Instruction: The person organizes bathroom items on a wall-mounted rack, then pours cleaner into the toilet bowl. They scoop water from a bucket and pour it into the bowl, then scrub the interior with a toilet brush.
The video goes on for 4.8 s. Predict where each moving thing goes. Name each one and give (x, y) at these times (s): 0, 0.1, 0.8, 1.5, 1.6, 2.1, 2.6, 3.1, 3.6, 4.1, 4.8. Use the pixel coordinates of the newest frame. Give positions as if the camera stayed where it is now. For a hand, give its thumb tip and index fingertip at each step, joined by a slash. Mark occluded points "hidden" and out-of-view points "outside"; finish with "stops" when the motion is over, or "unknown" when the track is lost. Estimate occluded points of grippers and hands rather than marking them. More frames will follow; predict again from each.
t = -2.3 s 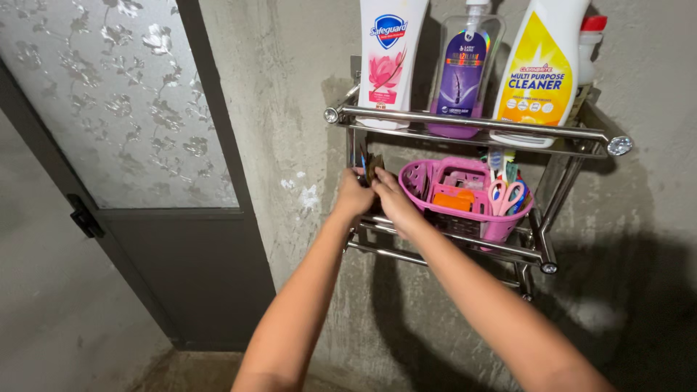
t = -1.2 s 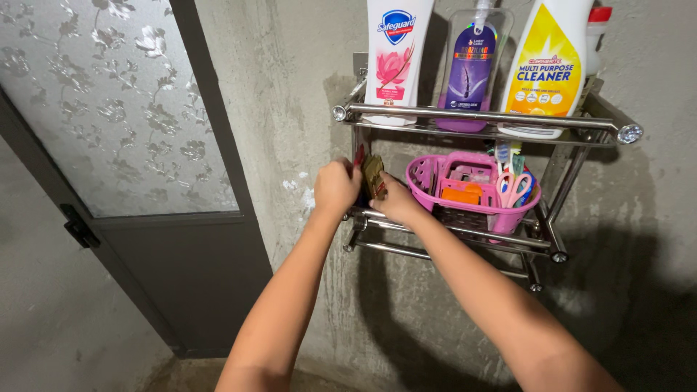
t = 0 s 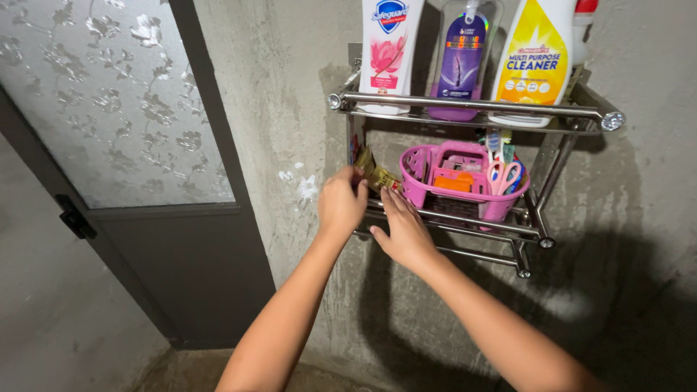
left hand: (364, 183)/(359, 174) (373, 185)/(369, 173) (358, 242)/(336, 207) outside/(77, 381) outside unknown
right hand: (373, 228)/(387, 187) (378, 234)/(391, 187) (363, 262)/(365, 207) outside/(133, 340) outside unknown

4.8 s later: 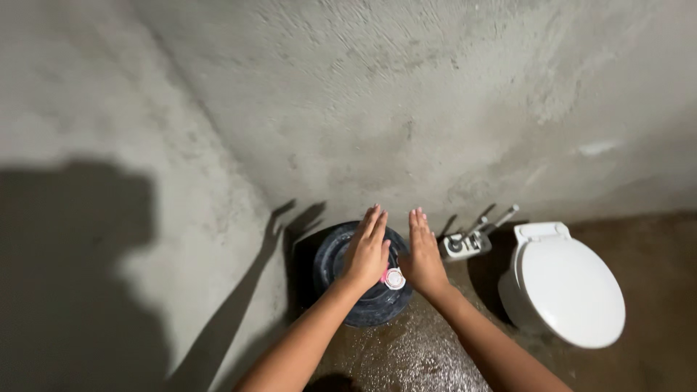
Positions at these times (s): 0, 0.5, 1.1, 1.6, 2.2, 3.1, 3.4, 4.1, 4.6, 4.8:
pink packets: (384, 275) (384, 275) (388, 266) (393, 263) (400, 265) (395, 263) (392, 262) (390, 259) (397, 250) (415, 252)
black-handled razor: hidden hidden (362, 252) (371, 247) (389, 251) (356, 253) stops
left hand: (387, 242)/(383, 213) (361, 247)/(358, 233) (378, 259)/(363, 253) (380, 260)/(370, 254) (393, 267)/(390, 262) (389, 259)/(381, 261) (392, 263)/(388, 266) (394, 263)/(383, 258) (397, 256)/(395, 250) (410, 254)/(412, 249)
right hand: (403, 253)/(415, 212) (387, 264)/(398, 239) (395, 265)/(401, 264) (391, 266)/(404, 254) (402, 262)/(408, 261) (399, 265)/(398, 259) (392, 267)/(398, 257) (401, 261)/(407, 254) (413, 252)/(406, 247) (444, 254)/(422, 248)

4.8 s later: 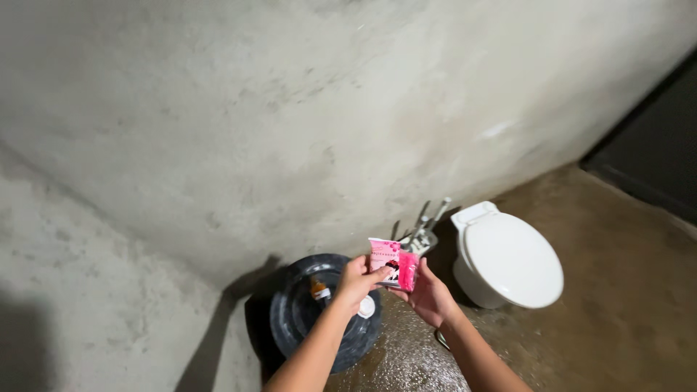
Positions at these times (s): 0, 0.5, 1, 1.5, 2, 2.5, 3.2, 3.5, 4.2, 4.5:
pink packets: (392, 265) (499, 277) outside outside outside outside outside outside outside outside
left hand: (388, 269)/(386, 262) (497, 278)/(489, 270) outside outside outside outside outside outside outside outside
right hand: (425, 257)/(398, 258) (538, 281)/(505, 268) outside outside outside outside outside outside outside outside

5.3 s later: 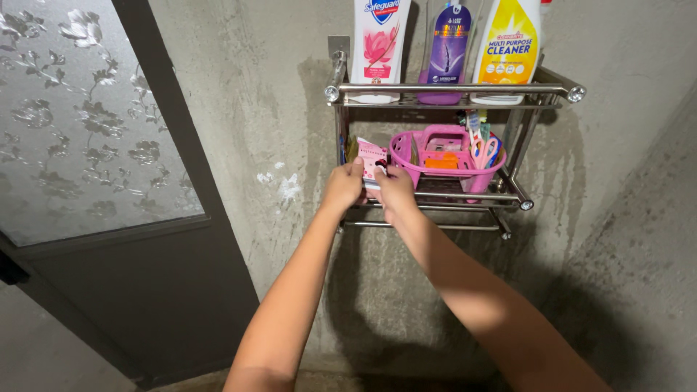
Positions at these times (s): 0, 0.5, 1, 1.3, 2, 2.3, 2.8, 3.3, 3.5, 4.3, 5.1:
left hand: (359, 159)/(366, 177) (360, 170)/(364, 171) (356, 168)/(357, 167) (359, 170)/(360, 165) (369, 189)/(367, 175) (371, 213)/(360, 177) (315, 255)/(288, 220) outside outside unknown
right hand: (376, 168)/(371, 169) (380, 171)/(381, 178) (382, 183)/(383, 184) (381, 185)/(374, 181) (378, 215)/(382, 176) (383, 222)/(377, 182) (328, 259)/(306, 216) outside outside unknown

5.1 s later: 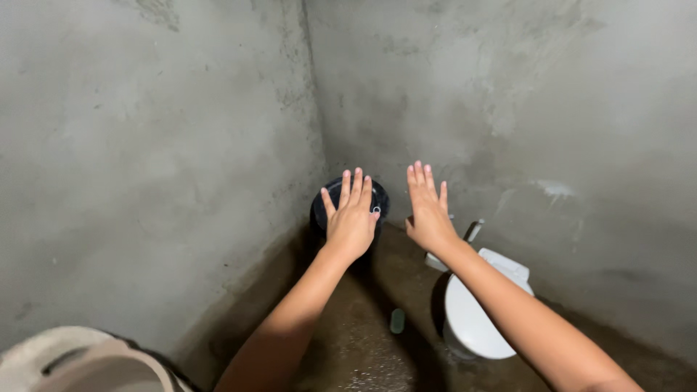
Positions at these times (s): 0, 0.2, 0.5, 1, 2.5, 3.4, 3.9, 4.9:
black-handled razor: hidden hidden hidden hidden (343, 236) (346, 229) (359, 211) (408, 313)
left hand: (376, 215)/(366, 179) (354, 195)/(349, 162) (340, 178)/(337, 151) (331, 163)/(335, 143) (339, 242)/(338, 238) (338, 234)/(342, 229) (344, 222)/(351, 220) (391, 309)/(397, 312)
right hand: (412, 221)/(413, 167) (392, 202)/(395, 151) (375, 191)/(378, 146) (350, 174)/(354, 140) (343, 257)/(348, 245) (344, 231)/(344, 234) (348, 213)/(352, 213) (397, 308)/(400, 309)

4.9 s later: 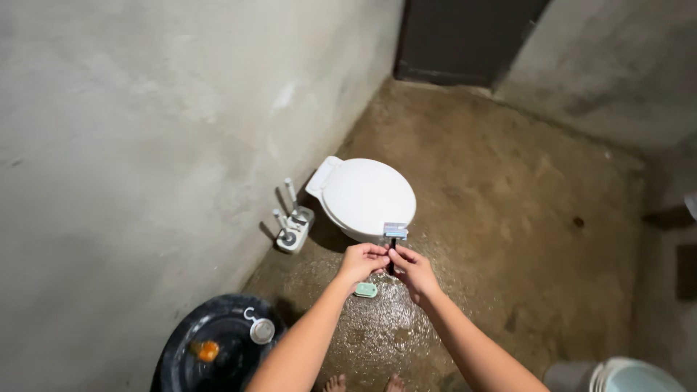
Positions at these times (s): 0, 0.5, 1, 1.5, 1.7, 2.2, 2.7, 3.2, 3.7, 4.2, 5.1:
black-handled razor: (394, 241) (434, 279) (422, 284) (413, 279) (416, 278) (439, 282) (505, 262) (628, 234) outside outside outside
mint green scrub brush: (365, 290) (365, 290) (365, 290) (398, 281) (396, 281) (430, 272) (515, 265) outside outside outside outside
left hand: (387, 259)/(387, 253) (415, 283)/(416, 275) (390, 289)/(394, 278) (388, 289)/(388, 276) (384, 285)/(383, 274) (422, 275)/(411, 265) (484, 260)/(470, 241) (605, 227)/(591, 202) (668, 176)/(676, 162) outside outside
right hand: (393, 252)/(388, 248) (433, 293)/(431, 285) (421, 293)/(420, 288) (412, 287)/(411, 283) (414, 286)/(414, 282) (436, 289)/(435, 285) (499, 272)/(499, 267) (611, 245)/(606, 241) outside outside outside

